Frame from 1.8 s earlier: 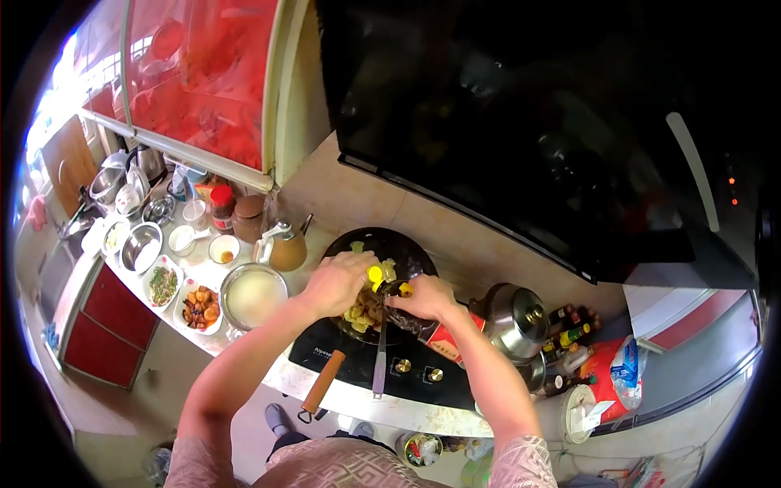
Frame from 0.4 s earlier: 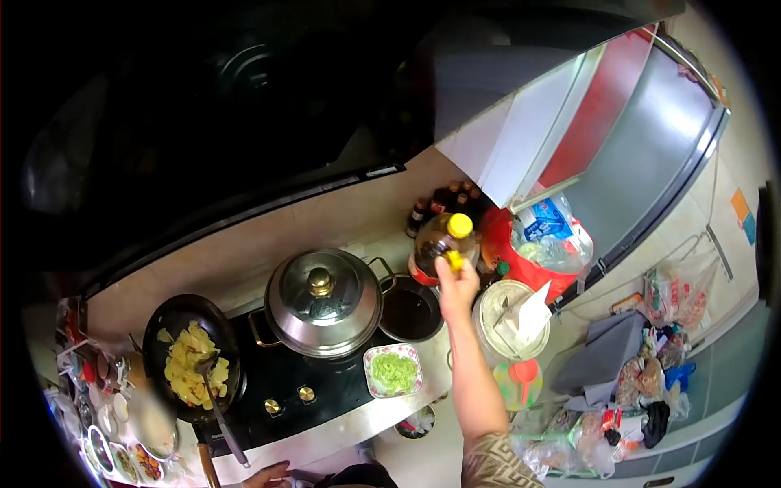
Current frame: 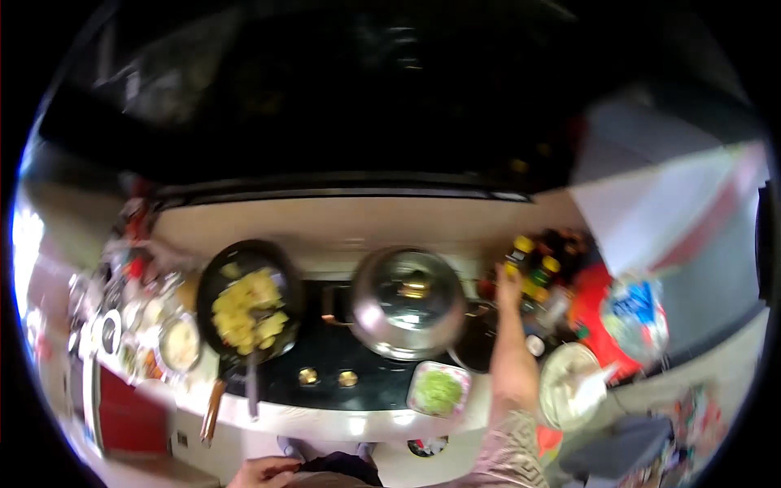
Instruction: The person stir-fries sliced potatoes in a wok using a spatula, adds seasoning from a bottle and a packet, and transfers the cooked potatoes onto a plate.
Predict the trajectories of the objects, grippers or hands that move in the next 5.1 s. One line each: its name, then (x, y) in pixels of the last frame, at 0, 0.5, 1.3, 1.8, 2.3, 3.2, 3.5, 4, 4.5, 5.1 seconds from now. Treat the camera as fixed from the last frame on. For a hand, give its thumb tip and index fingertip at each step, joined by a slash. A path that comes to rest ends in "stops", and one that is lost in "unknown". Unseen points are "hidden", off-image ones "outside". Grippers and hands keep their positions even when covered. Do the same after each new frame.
large dark sauce bottle with yellow cap: (506, 271) (468, 275) (468, 275) (468, 275) hidden hidden hidden hidden hidden hidden
long metal spatula: (254, 360) (254, 360) (229, 349) (235, 367) (257, 309) (271, 338) (252, 323) (263, 339) (249, 317) (232, 351)
sliced potatoes: (248, 311) (248, 311) (233, 306) (226, 304) (240, 299) (241, 313) (245, 302) (237, 314) (245, 294) (231, 304)
left hand: (291, 476)/(297, 466) (190, 402)/(191, 393) (216, 401)/(229, 413) stops
right hand: (499, 266)/(503, 268) (334, 396)/(338, 390) (227, 390)/(234, 369) (238, 408)/(240, 383) (250, 334)/(268, 344) (276, 345)/(288, 361) (246, 329)/(256, 345) (264, 347)/(282, 357) (244, 331)/(255, 344) (233, 385)/(236, 366)

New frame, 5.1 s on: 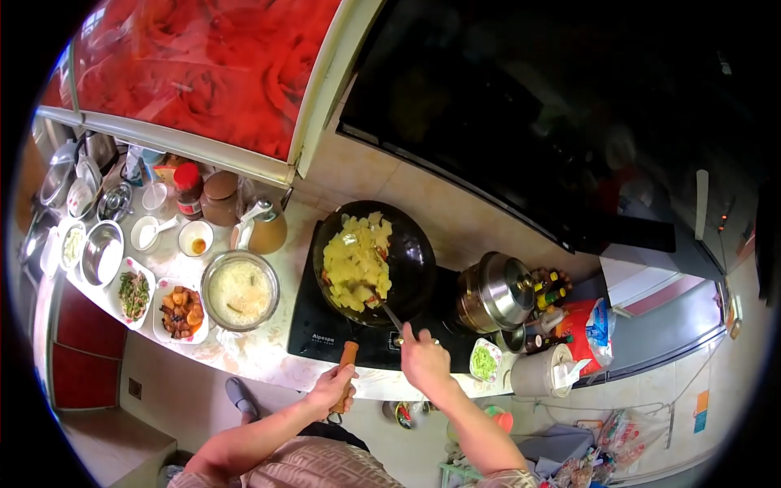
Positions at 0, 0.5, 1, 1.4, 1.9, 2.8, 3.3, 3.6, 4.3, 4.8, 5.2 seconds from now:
long metal spatula: (387, 311) (410, 308) (430, 278) (402, 259) (394, 232) (396, 263) (383, 256) (389, 268) (414, 287) (395, 280) (393, 290)
sliced potatoes: (356, 260) (360, 263) (360, 257) (357, 258) (358, 273) (367, 278) (373, 284) (374, 283) (370, 277) (365, 267) (365, 267)
right hand: (405, 344)/(410, 326) (441, 344)/(440, 322) (453, 306)/(458, 311) (423, 275)/(428, 278) (427, 244)/(431, 242) (442, 271)/(435, 258) (413, 258)/(405, 246) (431, 272)/(417, 262) (452, 272)/(451, 270) (440, 275)/(432, 269) (423, 278)/(427, 277)

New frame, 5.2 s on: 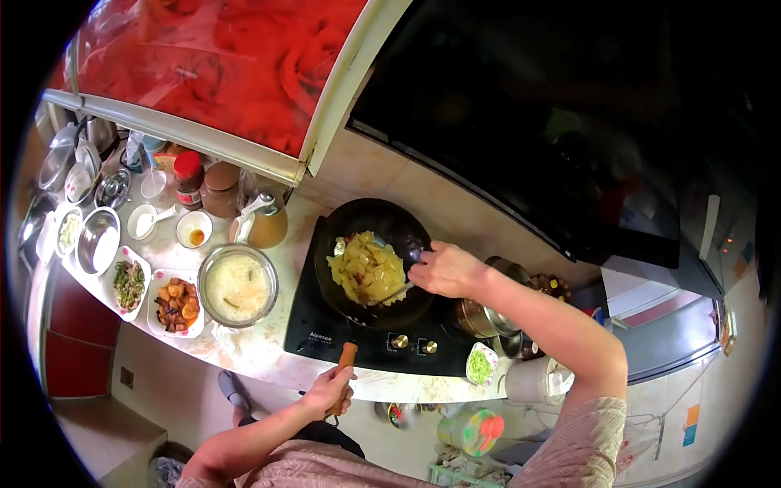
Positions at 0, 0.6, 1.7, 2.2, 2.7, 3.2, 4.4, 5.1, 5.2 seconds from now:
long metal spatula: (397, 293) (409, 314) (425, 283) (432, 269) (393, 283) (439, 278) (410, 273) (393, 308) (391, 313)
sliced potatoes: (369, 268) (367, 269) (365, 265) (358, 272) (356, 250) (359, 266) (363, 253) (360, 263) (360, 264)
right hand: (427, 282)/(431, 281) (447, 314)/(448, 312) (446, 287)/(450, 305) (458, 289)/(471, 290) (403, 289)/(408, 308) (461, 295)/(469, 295) (426, 293)/(434, 303) (399, 348)/(400, 355) (395, 353)/(396, 360)

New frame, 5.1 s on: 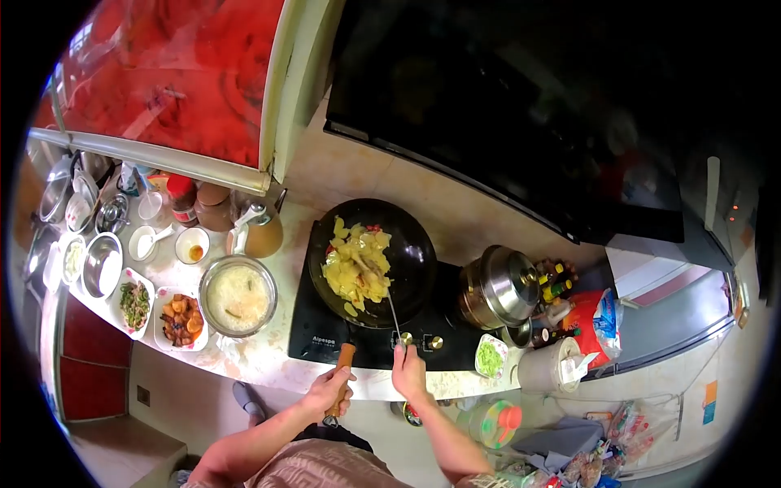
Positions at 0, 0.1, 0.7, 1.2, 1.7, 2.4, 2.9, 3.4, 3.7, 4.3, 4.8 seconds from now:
yellow and red seasoning packet: (159, 182) (159, 182) (159, 182) (159, 182) (159, 182) (159, 182) (155, 181) (176, 219) (203, 257) (398, 283) (398, 281)
left hand: (347, 368)/(352, 380) (348, 370)/(353, 382) (350, 370)/(357, 382) (315, 386)/(323, 392) (315, 410)/(320, 413) (296, 423)/(298, 420) (148, 217)/(148, 212) unknown
right hand: (399, 346)/(402, 353) (396, 351)/(399, 359) (392, 349)/(400, 345) (408, 339)/(417, 334) (402, 342)/(405, 337) (426, 343)/(427, 333) (424, 369)/(437, 356) unknown

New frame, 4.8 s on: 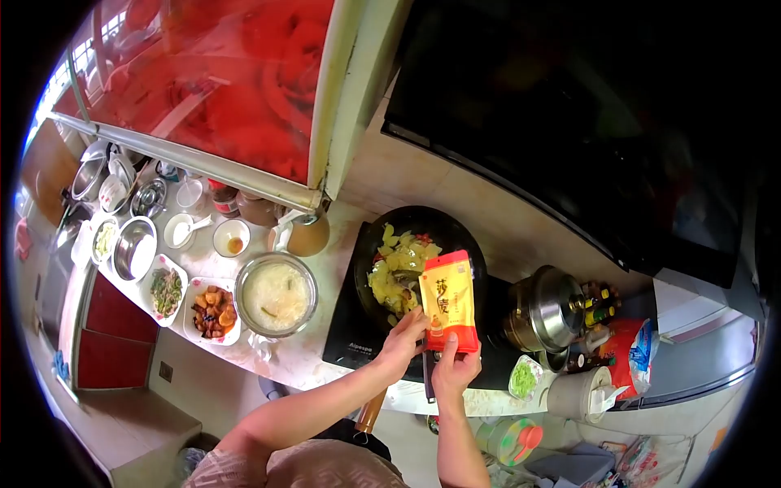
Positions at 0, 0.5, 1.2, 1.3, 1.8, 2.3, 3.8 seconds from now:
long metal spatula: (426, 354) (426, 354) (432, 319) (432, 326) (441, 305) (449, 292) (426, 322)
yellow and red seasoning packet: (448, 301) (418, 292) (196, 192) (196, 192) stops
left hand: (426, 319)/(425, 309) (389, 298)/(380, 299) (196, 193)/(197, 192) (205, 192)/(205, 190) (271, 312)/(283, 312) (387, 376)/(391, 390) (385, 376)/(386, 389)
right hand: (454, 335)/(458, 331) (451, 344)/(452, 331) (436, 365)/(452, 344) (441, 378)/(459, 355) (454, 349)/(465, 335) (470, 309)/(476, 322) (449, 333)/(459, 354)

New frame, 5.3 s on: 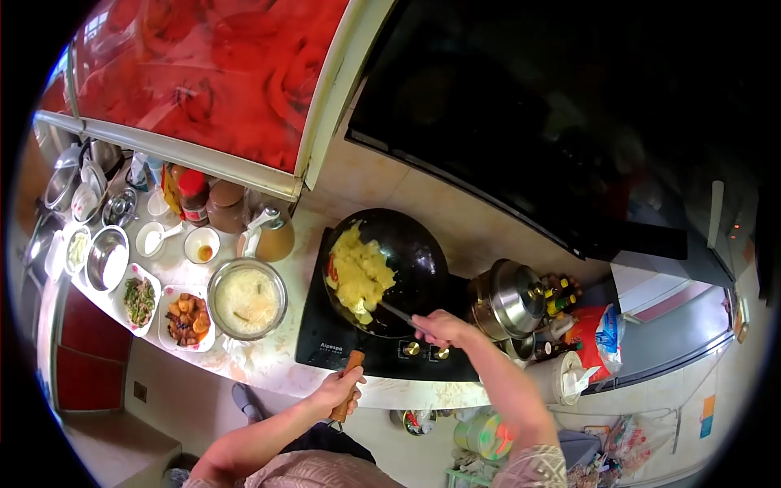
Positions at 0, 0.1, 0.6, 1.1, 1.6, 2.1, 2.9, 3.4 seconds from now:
long metal spatula: (395, 312) (395, 295) (445, 292) (442, 283) (404, 292) (432, 316) (440, 286) (446, 296)
right hand: (415, 319)/(422, 338) (410, 307)/(413, 327) (461, 305)/(474, 308) (469, 301)/(485, 302) (420, 305)/(426, 319) (456, 320)/(474, 327) (457, 295)/(467, 301) (465, 306)/(481, 309)

